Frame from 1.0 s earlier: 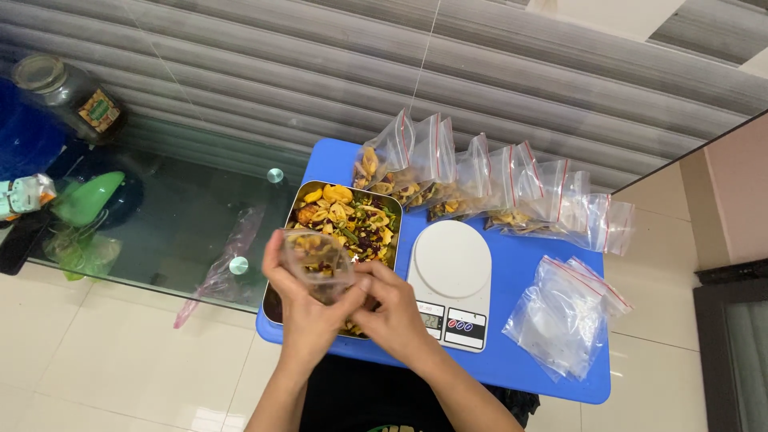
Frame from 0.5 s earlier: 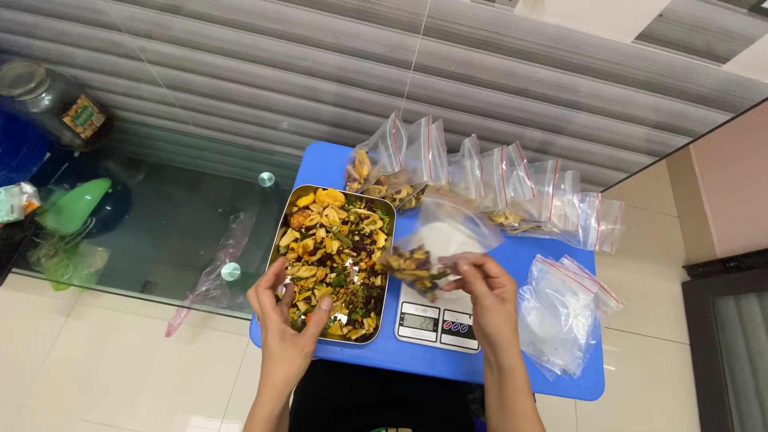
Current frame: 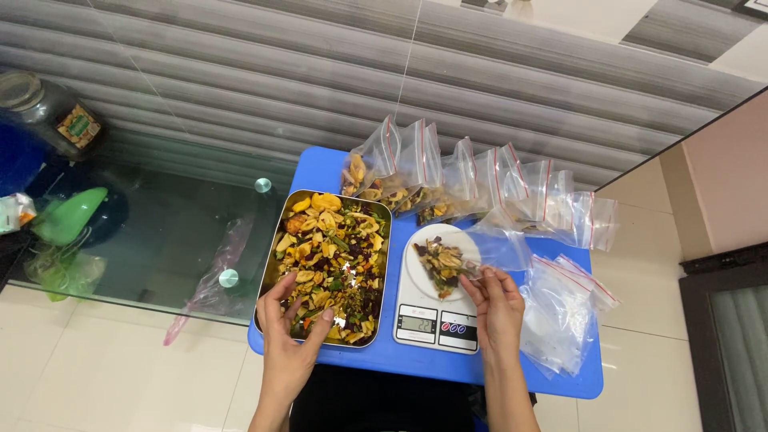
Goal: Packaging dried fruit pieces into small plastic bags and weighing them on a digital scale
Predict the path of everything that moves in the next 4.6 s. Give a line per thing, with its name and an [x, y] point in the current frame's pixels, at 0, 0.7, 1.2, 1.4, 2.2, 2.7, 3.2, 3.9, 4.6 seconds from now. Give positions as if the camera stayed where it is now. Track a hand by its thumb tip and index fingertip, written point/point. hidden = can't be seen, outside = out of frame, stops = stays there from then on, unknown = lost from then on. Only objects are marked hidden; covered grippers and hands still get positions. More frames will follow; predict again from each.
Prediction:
yellow dried fruit slice: hidden hidden hidden hidden hidden hidden [412, 285] [512, 253] [463, 260]
left hand: [330, 313]/[294, 276] [330, 315]/[296, 277] [328, 315]/[296, 278] [331, 314]/[297, 278] [298, 315]/[287, 280] [299, 318]/[284, 284] [314, 310]/[301, 277] [327, 314]/[324, 290] [331, 315]/[327, 291]
right hand: [491, 273]/[487, 269] [494, 279]/[490, 276] [485, 284]/[477, 281] [486, 288]/[475, 290] [366, 308]/[356, 292] [329, 318]/[326, 314] [417, 288]/[415, 276] [520, 257]/[517, 250] [493, 261]/[484, 255]

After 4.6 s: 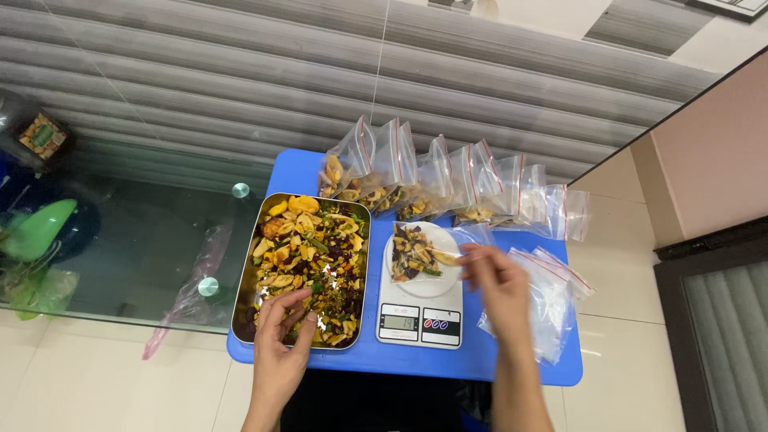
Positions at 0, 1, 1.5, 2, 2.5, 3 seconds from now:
clear zip bag of dried fruit: [437, 252] [437, 252] [437, 252] [437, 252] [432, 248] [345, 167]
left hand: [315, 318]/[311, 294] [300, 317]/[297, 297] [303, 318]/[302, 297] [310, 315]/[310, 296] [315, 314]/[314, 297] [349, 318]/[346, 300]
right hand: [475, 256]/[466, 251] [320, 316]/[315, 315] [329, 324]/[305, 291] [480, 259]/[501, 245] [468, 266]/[468, 258] [366, 166]/[364, 159]

